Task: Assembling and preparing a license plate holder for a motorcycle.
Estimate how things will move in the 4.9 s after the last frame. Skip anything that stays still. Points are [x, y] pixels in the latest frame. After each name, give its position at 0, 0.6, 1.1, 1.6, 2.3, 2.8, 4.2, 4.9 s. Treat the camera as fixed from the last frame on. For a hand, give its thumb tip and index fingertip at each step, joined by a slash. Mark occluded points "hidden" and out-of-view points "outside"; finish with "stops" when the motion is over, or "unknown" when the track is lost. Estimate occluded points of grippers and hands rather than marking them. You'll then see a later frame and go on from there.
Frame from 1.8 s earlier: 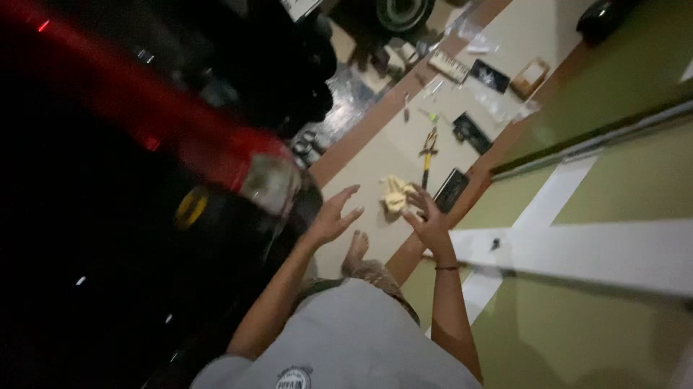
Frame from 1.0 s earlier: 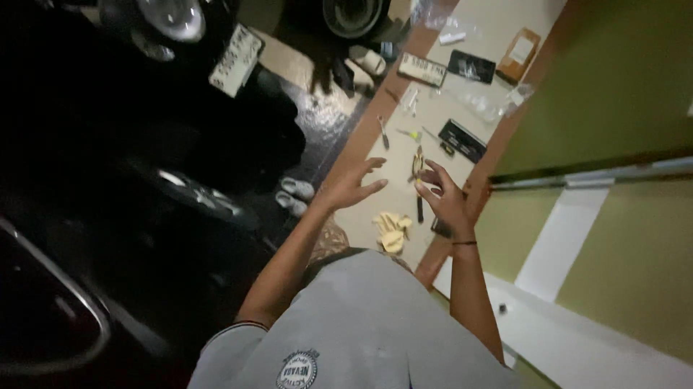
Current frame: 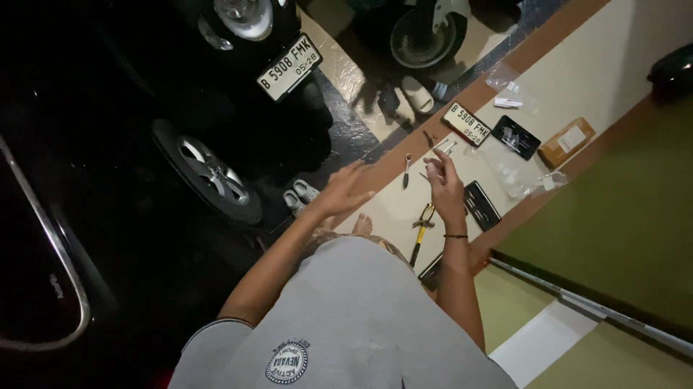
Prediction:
left hand: [372, 196]/[371, 165] [366, 168]/[359, 138] [403, 156]/[410, 127] [394, 162]/[405, 136] [377, 141]/[388, 108] [403, 118]/[412, 85] [357, 78]/[357, 67] [365, 147]/[366, 137]
right hand: [431, 166]/[434, 151] [422, 175]/[440, 151] [476, 199]/[502, 187] [477, 220]/[493, 212] [466, 192]/[486, 179] [459, 141]/[475, 124] [366, 66]/[367, 55] [370, 143]/[375, 133]

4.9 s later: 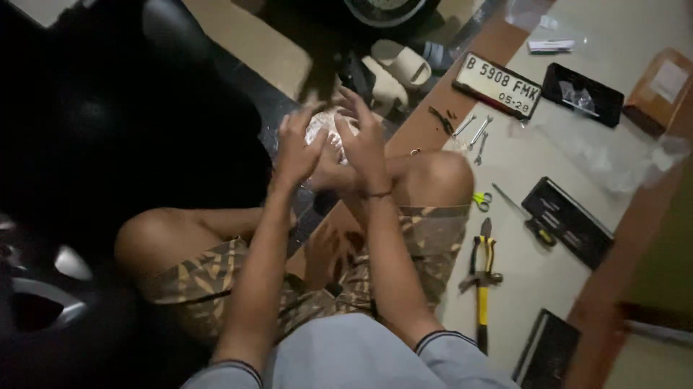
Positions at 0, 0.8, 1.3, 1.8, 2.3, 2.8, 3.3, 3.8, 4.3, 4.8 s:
license plate in black holder: [498, 85] [498, 85] [498, 85] [498, 85] [497, 87] [510, 86] [474, 182] [477, 197] [443, 188] [390, 155]
left hand: [325, 129]/[322, 103] [349, 110]/[360, 105] [476, 143]/[480, 134] [490, 78]/[481, 65] [476, 73]/[466, 54] [475, 61]/[462, 59] [430, 152]/[420, 145] [414, 168]/[408, 151] [383, 180]/[395, 175] [372, 147]/[353, 167]
right hand: [337, 115]/[343, 88] [379, 119]/[394, 94] [510, 165]/[550, 152] [529, 113]/[555, 105] [524, 93]/[538, 94] [551, 97]/[563, 99] [522, 217]/[538, 216] [505, 249]/[549, 244] [465, 235]/[514, 228] [451, 242]/[468, 238]

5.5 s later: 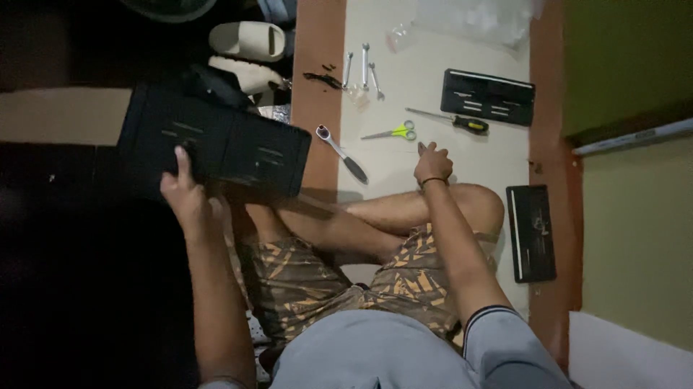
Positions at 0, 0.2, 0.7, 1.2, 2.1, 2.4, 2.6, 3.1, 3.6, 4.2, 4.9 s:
license plate in black holder: [217, 144] [260, 150] [423, 206] [419, 232] [409, 214] [392, 218] [373, 213] [318, 180] [309, 166] [325, 175] [339, 200]
ratchet wrench: [341, 153] [341, 153] [341, 153] [341, 153] [341, 153] [341, 153] [341, 153] [341, 153] [349, 161] [373, 145] [354, 187]
yellow and black pliers: [424, 155] [433, 148] [444, 160] [444, 160] [444, 160] [441, 157] [445, 155] [451, 161] stops
yellow-handled claw hammer: hidden hidden hidden [462, 240] [490, 181] stops
left hand: [180, 147]/[195, 155] [224, 156]/[230, 175] [401, 185]/[397, 192] [413, 204]/[407, 209] [390, 184]/[387, 189] [373, 191]/[372, 195] [349, 194]/[341, 209] [297, 156]/[300, 158] [282, 146]/[292, 149] [300, 156]/[310, 161] [323, 172]/[320, 190]
right hand: [421, 168]/[436, 148] [435, 154]/[433, 136] [501, 245]/[507, 232] [462, 245]/[471, 233] [458, 185]/[473, 170] [447, 178]/[449, 157] [453, 177]/[457, 159] [493, 153]/[489, 146] [347, 163]/[356, 148] [375, 156]/[376, 149] [365, 197]/[366, 186]

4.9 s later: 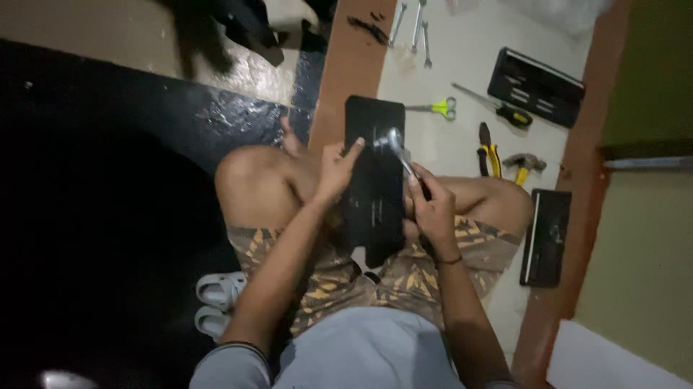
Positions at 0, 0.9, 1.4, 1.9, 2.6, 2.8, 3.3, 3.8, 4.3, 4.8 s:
license plate in black holder: [375, 175] [370, 166] [377, 174] [380, 181] [383, 184] [381, 179] [372, 173] [381, 183] [379, 179] [382, 190]
ratchet wrench: [407, 164] [381, 161] [401, 159] [416, 167] [420, 168] [407, 174] [396, 173] [423, 160] [404, 176] [426, 149]
left hand: [361, 141]/[352, 159] [361, 139]/[363, 155] [364, 142]/[364, 158] [370, 148]/[372, 160] [373, 151]/[375, 161] [369, 147]/[370, 160] [356, 140]/[359, 157] [369, 151]/[373, 162] [366, 147]/[367, 162] [375, 155]/[375, 168]
right hand: [412, 177]/[413, 164] [383, 181]/[390, 159] [405, 179]/[407, 154] [404, 181]/[409, 143] [413, 174]/[420, 157] [397, 184]/[420, 155] [392, 201]/[395, 173] [438, 177]/[441, 167] [407, 212]/[408, 193] [446, 151]/[444, 140]

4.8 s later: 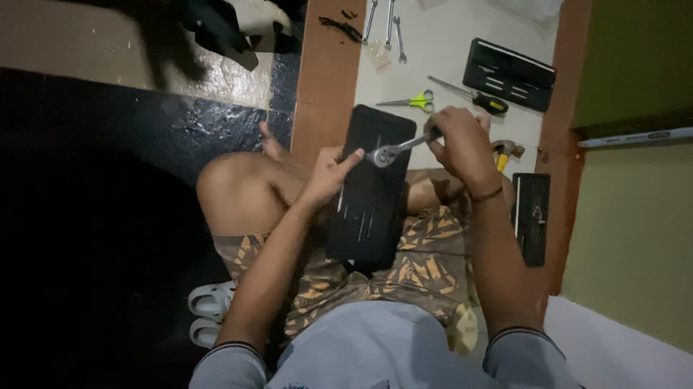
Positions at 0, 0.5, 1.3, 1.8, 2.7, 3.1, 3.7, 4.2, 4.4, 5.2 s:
license plate in black holder: [370, 187] [371, 182] [365, 205] [366, 173] [325, 114] [321, 114] [335, 129] [351, 150] [348, 146] [338, 130]
ratchet wrench: [410, 144] [410, 170] [367, 129] [414, 136] [381, 185] [369, 185] [390, 195] [375, 160] [360, 143] [343, 214]
left hand: [360, 152]/[362, 166] [358, 151]/[358, 164] [370, 166]/[367, 174] [353, 142]/[358, 154] [300, 123]/[303, 116] [298, 125]/[304, 117] [305, 124]/[314, 121] [331, 130]/[342, 138] [330, 129]/[341, 141] [305, 125]/[317, 122]
right hand: [430, 144]/[428, 133] [417, 191]/[426, 177] [373, 147]/[359, 138] [414, 122]/[427, 113] [377, 189]/[376, 210] [364, 187]/[366, 209] [383, 197]/[395, 210] [381, 154]/[373, 148] [365, 154]/[356, 141] [354, 219]/[340, 205]

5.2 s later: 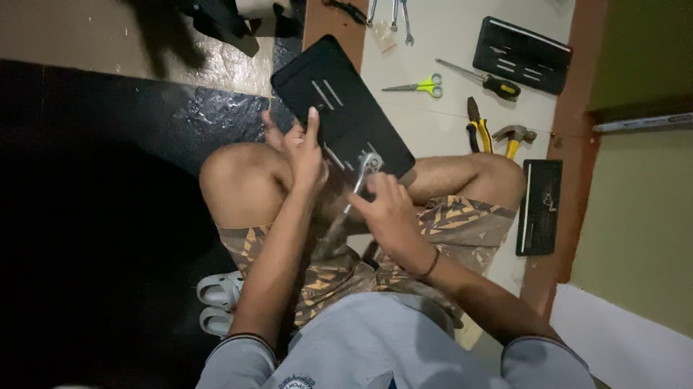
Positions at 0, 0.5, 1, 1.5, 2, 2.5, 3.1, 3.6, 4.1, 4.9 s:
license plate in black holder: [343, 117] [341, 120] [342, 119] [336, 116] [348, 117] [364, 103] [345, 96] stops
ratchet wrench: [350, 204] [392, 182] [415, 141] [406, 126] hidden hidden [422, 131] stops
left hand: [310, 113]/[322, 109] [309, 113]/[322, 112] [311, 112]/[322, 111] [305, 110]/[317, 125] [314, 109]/[326, 105] [369, 147]/[368, 152] [356, 137]/[347, 157] [357, 136]/[357, 147] stops
right hand: [361, 210]/[347, 196] [384, 189]/[388, 178] [408, 153]/[404, 141] [394, 121]/[398, 115] [399, 119]/[390, 116] [401, 128]/[409, 105] [367, 142]/[375, 133] [370, 148]/[373, 128] stops

